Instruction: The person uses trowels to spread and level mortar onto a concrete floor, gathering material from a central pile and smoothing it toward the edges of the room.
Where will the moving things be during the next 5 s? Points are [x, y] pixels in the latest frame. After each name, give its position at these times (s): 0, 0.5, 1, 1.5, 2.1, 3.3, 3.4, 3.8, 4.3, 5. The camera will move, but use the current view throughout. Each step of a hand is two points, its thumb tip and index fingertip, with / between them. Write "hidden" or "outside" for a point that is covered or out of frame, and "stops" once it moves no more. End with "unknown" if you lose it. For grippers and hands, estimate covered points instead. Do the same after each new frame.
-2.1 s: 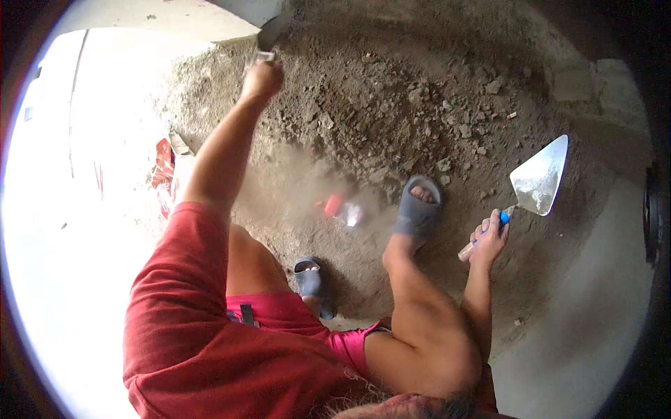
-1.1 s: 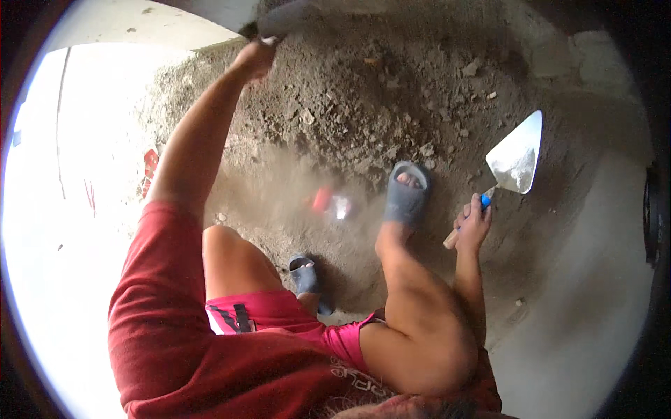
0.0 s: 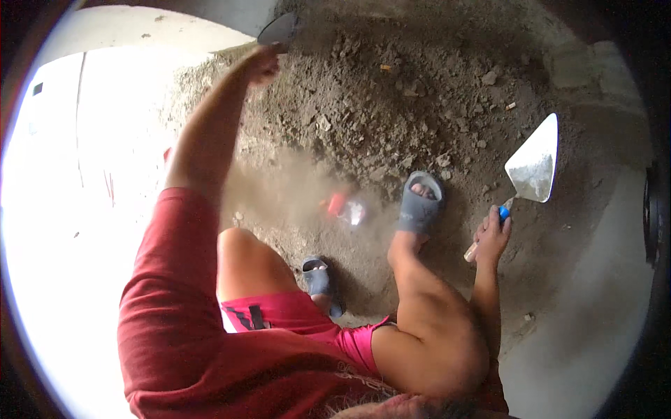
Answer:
shiny trowel with blue handle: [532, 170] [514, 145] [530, 166] [532, 194] [533, 195] [536, 185] [536, 190] [534, 202] [534, 204] [538, 197]
dark pointed trowel: [278, 32] [258, 32] [272, 52] [369, 66] [366, 34] [349, 35] [380, 28] [421, 73] [396, 40] [383, 45]
left hand: [282, 49]/[284, 57] [261, 70]/[255, 66] [263, 70]/[260, 69] [343, 87]/[339, 78] [333, 61]/[348, 40] [320, 62]/[330, 48] [347, 54]/[356, 42] [391, 95]/[398, 81] [374, 61]/[376, 48] [354, 71]/[351, 59]
right hand: [494, 209]/[493, 216] [480, 184]/[479, 194] [492, 205]/[490, 214] [491, 222]/[492, 225] [496, 227]/[492, 236] [496, 215]/[493, 226] [498, 219]/[496, 230] [497, 227]/[493, 240] [495, 232]/[492, 241] [496, 230]/[493, 236]

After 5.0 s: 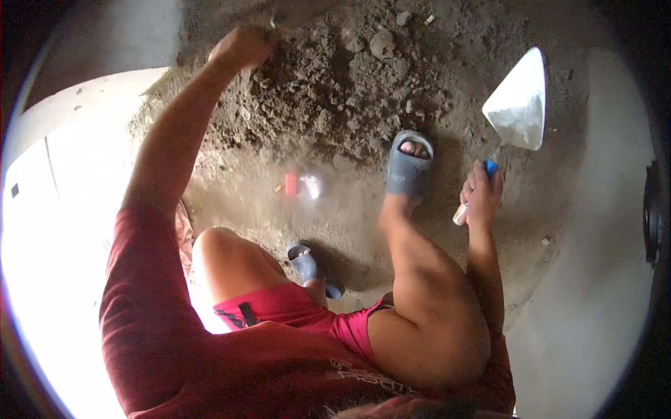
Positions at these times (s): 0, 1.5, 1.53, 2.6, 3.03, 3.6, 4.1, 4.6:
shiny trowel with blue handle: [516, 113] [478, 68] [468, 67] [455, 60] [452, 54] [405, 30] [459, 50] [503, 103]
dark pointed trowel: [291, 16] [218, 76] [198, 86] [246, 135] [225, 120] [267, 165] [253, 122] [273, 81]
left hand: [271, 51]/[268, 42] [219, 115]/[218, 113] [211, 122]/[208, 119] [250, 170]/[246, 177] [236, 149]/[235, 153] [290, 190]/[286, 197] [268, 156]/[262, 158] [282, 132]/[276, 125]
right hand: [478, 164]/[477, 172] [455, 119]/[456, 143] [447, 118]/[449, 142] [433, 116]/[438, 137] [439, 116]/[445, 137] [399, 92]/[407, 116] [443, 103]/[441, 124] [483, 148]/[475, 164]

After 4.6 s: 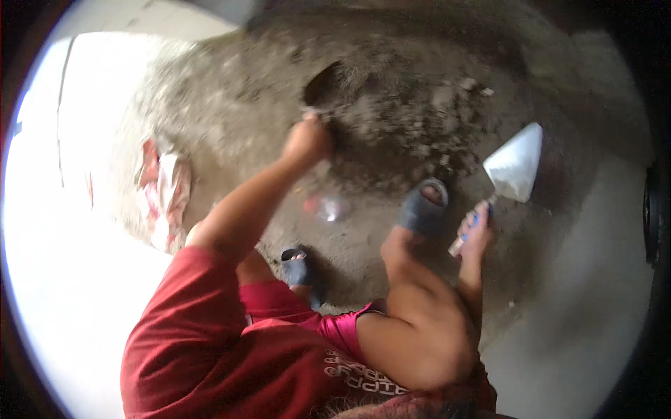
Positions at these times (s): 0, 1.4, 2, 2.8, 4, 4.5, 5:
shiny trowel with blue handle: [512, 172] [525, 147] [526, 135] [512, 133] [521, 135] [548, 87] [514, 79]
dark pointed trowel: [321, 88] [310, 119] [285, 119] [274, 126] [276, 132] [266, 130] [260, 129]
left hand: [314, 138]/[309, 130] [307, 160]/[303, 174] [285, 156]/[285, 169] [277, 159]/[278, 170] [275, 162]/[277, 171] [267, 168]/[270, 177] [266, 167]/[268, 177]
right hand: [486, 202]/[476, 213] [510, 151]/[507, 160] [514, 144]/[510, 156] [499, 147]/[495, 160] [508, 144]/[505, 157] [533, 123]/[540, 132] [507, 123]/[510, 124]

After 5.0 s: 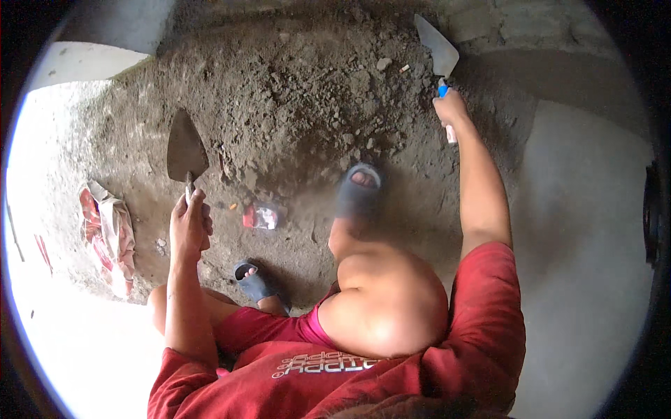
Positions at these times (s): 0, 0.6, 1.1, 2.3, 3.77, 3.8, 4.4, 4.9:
shiny trowel with blue handle: [440, 53] [471, 26] [421, 40] [443, 25] [438, 78] [435, 77] [445, 111] [442, 167]
dark pointed trowel: [187, 153] [200, 146] [191, 154] [193, 155] [214, 4] outside outside [333, 4]
left hand: [200, 190]/[203, 200] [210, 184]/[213, 190] [202, 189]/[208, 197] [205, 191]/[212, 200] [199, 23]/[185, 31] [198, 13]/[182, 21] outside [312, 1]/outside
right hand: [437, 97]/[439, 98] [454, 60]/[463, 67] [428, 81]/[437, 85] [436, 70]/[445, 78] [409, 127]/[415, 137] [407, 125]/[412, 136] [411, 161]/[414, 166] [398, 213]/[402, 220]

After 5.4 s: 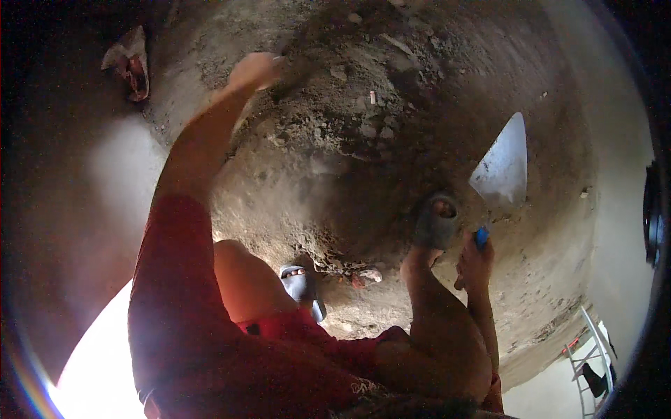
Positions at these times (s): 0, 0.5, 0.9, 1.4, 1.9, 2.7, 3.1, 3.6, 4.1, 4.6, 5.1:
shiny trowel with blue handle: [499, 175] [503, 169] [503, 184] [503, 171] [507, 186] [507, 184] [510, 185] [504, 183] stops
dark pointed trowel: [299, 48] [331, 44] [309, 22] [404, 81] [332, 5] [365, 24] [269, 43] [282, 94] [297, 75] [323, 59] [340, 70]
left hand: [278, 60]/[265, 66] [315, 72]/[296, 74] [290, 37]/[280, 42] [358, 85]/[356, 81] [303, 22]/[301, 20] [341, 55]/[335, 52] [248, 76]/[243, 73] [254, 130]/[253, 127] [275, 110]/[272, 104] [294, 74]/[291, 74] [295, 92]/[294, 81]
right hand: [466, 235]/[469, 241] [470, 230]/[472, 238] [470, 241]/[472, 246] [466, 234]/[467, 240] [473, 236]/[475, 244] [474, 239]/[471, 240] [476, 237]/[478, 244] [482, 244]/[474, 243] [473, 242]/[470, 242] [465, 249]/[468, 254] [469, 242]/[471, 248]

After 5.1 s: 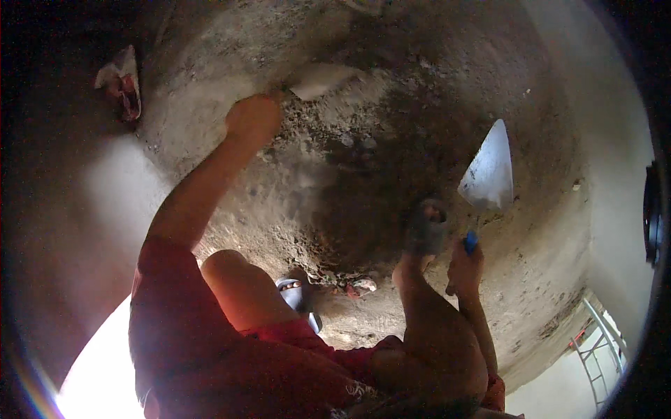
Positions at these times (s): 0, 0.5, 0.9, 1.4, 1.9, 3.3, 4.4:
shiny trowel with blue handle: [488, 179] [478, 176] [481, 179] [496, 173] [497, 187] [478, 168] [510, 173]
dark pointed trowel: [312, 82] [297, 45] [307, 23] [333, 80] [296, 95] [249, 156] [301, 50]
left hand: [270, 108]/[269, 97] [264, 77]/[259, 75] [281, 48]/[276, 45] [284, 111]/[285, 94] [278, 138]/[277, 126] [254, 200]/[248, 190] [298, 91]/[294, 74]
right hand: [457, 242]/[460, 247] [450, 236]/[452, 243] [450, 240]/[451, 244] [464, 228]/[464, 233] [460, 234]/[456, 232] [446, 209]/[448, 216] [465, 227]/[467, 217]

